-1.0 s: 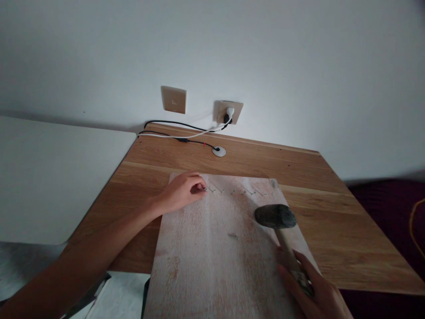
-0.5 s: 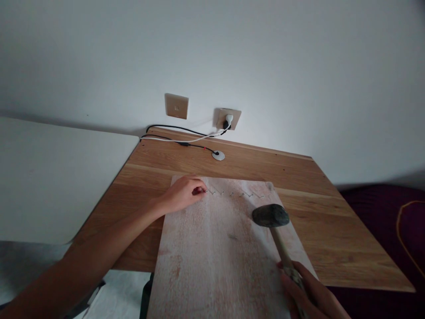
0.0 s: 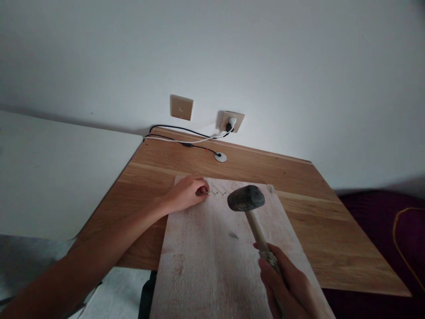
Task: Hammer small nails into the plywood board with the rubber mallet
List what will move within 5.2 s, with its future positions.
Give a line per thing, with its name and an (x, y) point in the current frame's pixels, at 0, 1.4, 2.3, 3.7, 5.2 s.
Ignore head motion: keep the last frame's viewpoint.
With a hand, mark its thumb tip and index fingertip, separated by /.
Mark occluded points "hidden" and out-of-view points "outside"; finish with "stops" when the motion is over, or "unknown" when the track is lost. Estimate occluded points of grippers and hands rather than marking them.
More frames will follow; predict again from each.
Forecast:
rubber mallet with wooden handle: hidden (230, 200) (226, 203) (224, 207) (223, 208)

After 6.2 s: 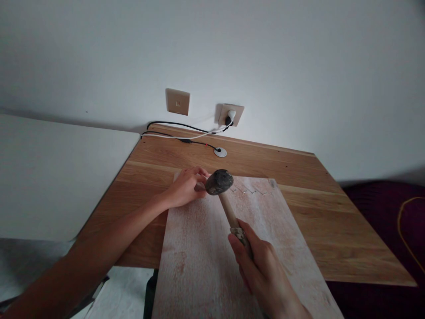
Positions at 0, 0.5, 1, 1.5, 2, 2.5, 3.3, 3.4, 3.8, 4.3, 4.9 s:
rubber mallet with wooden handle: (226, 202) (223, 202) (240, 201) (243, 207) (227, 201) (222, 200) (263, 214) (268, 222) (267, 226) stops
small metal nail: hidden hidden (236, 232) (236, 232) (236, 232) (236, 232) (236, 232) (236, 232) (225, 216) (213, 198) (200, 179)
left hand: (204, 191)/(210, 188) (202, 189)/(209, 187) (206, 192)/(208, 189) (205, 190)/(213, 182) (204, 190)/(212, 178) (204, 190)/(213, 173) (206, 190)/(213, 174) (207, 191)/(214, 174) (233, 228)/(235, 230) (239, 235)/(239, 239) (200, 179)/(201, 178)
right hand: (230, 233)/(226, 224) (229, 233)/(225, 225) (243, 233)/(238, 227) (249, 240)/(242, 233) (232, 230)/(227, 226) (228, 228)/(224, 224) (268, 247)/(263, 240) (273, 254)/(268, 247) (274, 259)/(266, 250) stops

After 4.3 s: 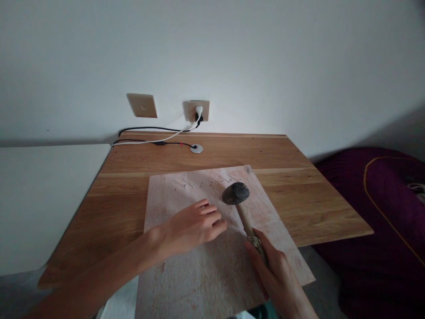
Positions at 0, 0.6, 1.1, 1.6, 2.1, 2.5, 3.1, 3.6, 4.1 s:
small metal nail: (187, 195) (173, 180) (173, 186) (174, 187) stops
left hand: (216, 225)/(216, 229) (172, 180)/(174, 178) (171, 187)/(172, 188) (170, 189)/(174, 190) (171, 189)/(174, 190) (172, 189)/(174, 190) (168, 189)/(174, 189) stops

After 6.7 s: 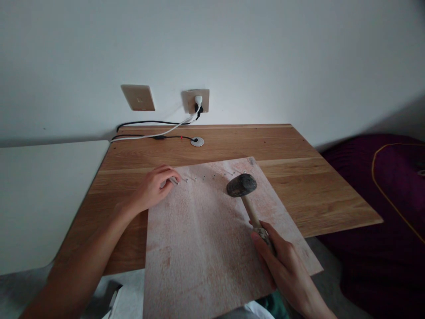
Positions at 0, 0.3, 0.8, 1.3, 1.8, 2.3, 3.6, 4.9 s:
left hand: (168, 180)/(177, 184) (169, 181)/(176, 186) (168, 181)/(178, 184) (168, 180)/(177, 183) (166, 179)/(174, 184) (166, 180)/(175, 184) (169, 183)/(176, 185) (173, 174)/(173, 170)

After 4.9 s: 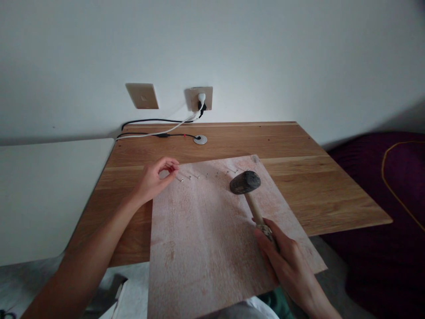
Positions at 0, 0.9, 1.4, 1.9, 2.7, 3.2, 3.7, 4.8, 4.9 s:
left hand: (177, 171)/(177, 166) (178, 170)/(178, 168) (179, 168)/(178, 166) (178, 166)/(178, 164) (175, 170)/(174, 168) (174, 172)/(170, 176) (172, 171)/(170, 178) (180, 169)/(183, 165) (180, 169)/(182, 165)

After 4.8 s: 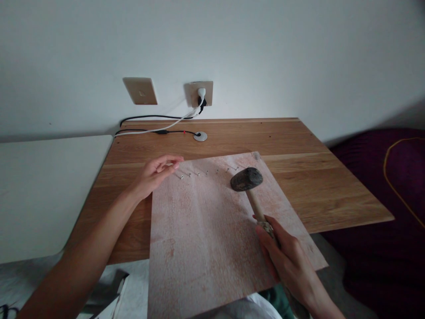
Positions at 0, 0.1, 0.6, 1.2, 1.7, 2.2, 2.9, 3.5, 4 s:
left hand: (178, 166)/(182, 162) (179, 166)/(182, 162) (180, 166)/(181, 164) (177, 168)/(177, 167) (179, 170)/(175, 168) (177, 163)/(175, 167) (178, 164)/(173, 168) (182, 180)/(180, 177) (178, 179)/(179, 178)

